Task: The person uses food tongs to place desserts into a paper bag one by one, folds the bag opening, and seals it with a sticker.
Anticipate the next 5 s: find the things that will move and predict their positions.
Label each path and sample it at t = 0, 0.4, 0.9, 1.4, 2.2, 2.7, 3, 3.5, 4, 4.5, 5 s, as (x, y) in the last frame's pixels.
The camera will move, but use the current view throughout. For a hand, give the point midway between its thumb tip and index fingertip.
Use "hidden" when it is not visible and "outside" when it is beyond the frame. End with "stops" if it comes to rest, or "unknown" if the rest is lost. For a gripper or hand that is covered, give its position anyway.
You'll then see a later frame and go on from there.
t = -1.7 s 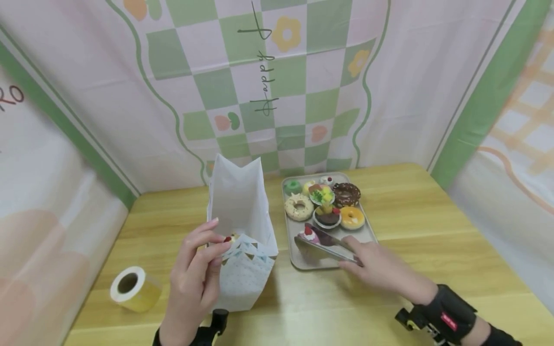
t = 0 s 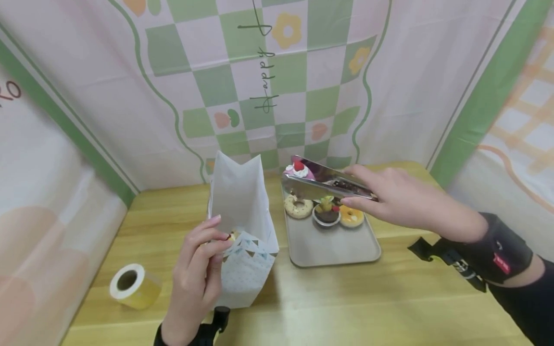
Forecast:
metal food tongs: (329, 185) (307, 177) (281, 185) (281, 187) (275, 191) (266, 195) (263, 195) (254, 200) (246, 209) stops
purple cake with cream and a red berry: (299, 174) (276, 168) (248, 179) (253, 183) (250, 191) (242, 197) (237, 199) (232, 205) (230, 214) (233, 219) (257, 227)
right hand: (352, 191) (334, 183) (307, 190) (308, 194) (302, 195) (297, 199) (294, 200) (282, 200) (271, 205) stops

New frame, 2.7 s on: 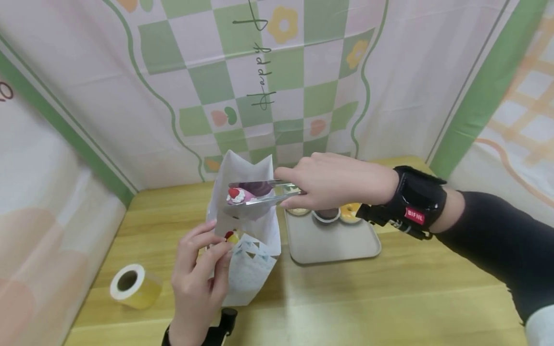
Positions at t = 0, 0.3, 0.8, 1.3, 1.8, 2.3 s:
metal food tongs: (265, 194) (262, 194) (252, 200) (245, 208) stops
purple cake with cream and a red berry: (240, 197) (235, 199) (230, 205) (228, 215) (232, 219) (256, 227)
right hand: (296, 198) (294, 198) (281, 198) (271, 204) stops

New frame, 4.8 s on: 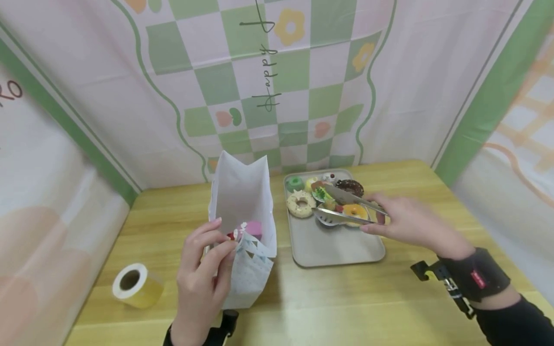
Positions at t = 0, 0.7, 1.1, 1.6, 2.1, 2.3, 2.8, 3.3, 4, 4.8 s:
metal food tongs: (348, 207) (349, 213) (347, 213) (346, 216) (345, 216) (345, 216) (349, 210) (354, 197) (352, 188) (343, 179)
chocolate cupcake with fruit topping: (329, 213) (329, 213) (329, 213) (329, 213) (328, 213) (329, 212) (331, 208) (331, 196) (324, 190) (312, 180)
right hand: (373, 216) (372, 219) (371, 220) (369, 223) (368, 224) (369, 224) (372, 218) (378, 204) (374, 196) (367, 184)

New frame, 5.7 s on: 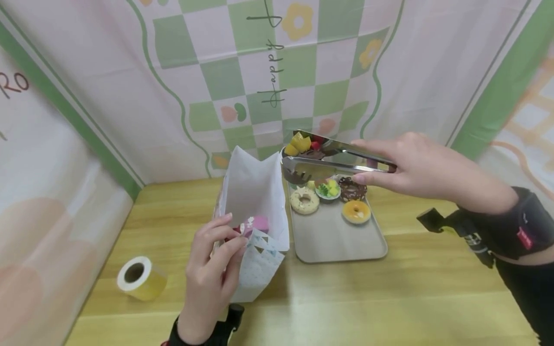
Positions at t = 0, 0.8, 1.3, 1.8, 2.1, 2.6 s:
metal food tongs: (338, 158) (306, 170) (293, 185) (287, 188) (284, 189) (279, 193)
chocolate cupcake with fruit topping: (302, 159) (270, 176) (267, 189) (267, 192) (266, 194) (264, 200)
right hand: (363, 164) (330, 174) (315, 183) (312, 185) (309, 185) (305, 188)

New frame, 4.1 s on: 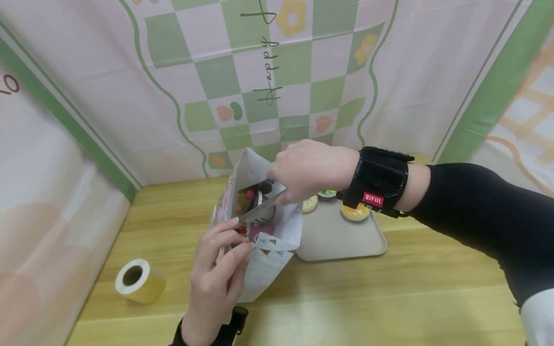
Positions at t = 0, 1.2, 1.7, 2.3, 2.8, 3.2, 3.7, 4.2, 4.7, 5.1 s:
metal food tongs: (262, 200) (270, 193) (299, 174) (336, 160) (348, 175) (352, 187) (353, 196) (365, 201) (371, 206) (371, 207)
chocolate cupcake with fruit topping: (251, 202) (243, 215) stops
left hand: (262, 250) (252, 244) stops
right hand: (290, 193) (301, 187) (321, 171) (359, 164) (370, 180) (374, 194) (376, 203) (386, 210) (390, 213) (394, 215)

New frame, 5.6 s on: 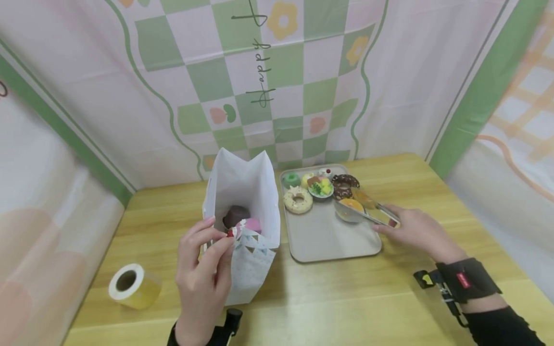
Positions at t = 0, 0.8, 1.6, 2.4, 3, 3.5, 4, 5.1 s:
metal food tongs: (365, 208) (364, 215) (363, 211) (356, 203) (353, 192) (351, 175) (339, 160) (282, 177)
orange glazed donut: (350, 209) (350, 209) (347, 205) (336, 199) (331, 189) (323, 174) (308, 160) (257, 182)
right hand: (387, 216) (388, 223) (387, 220) (381, 212) (378, 198) (377, 178) (367, 164) (307, 176)

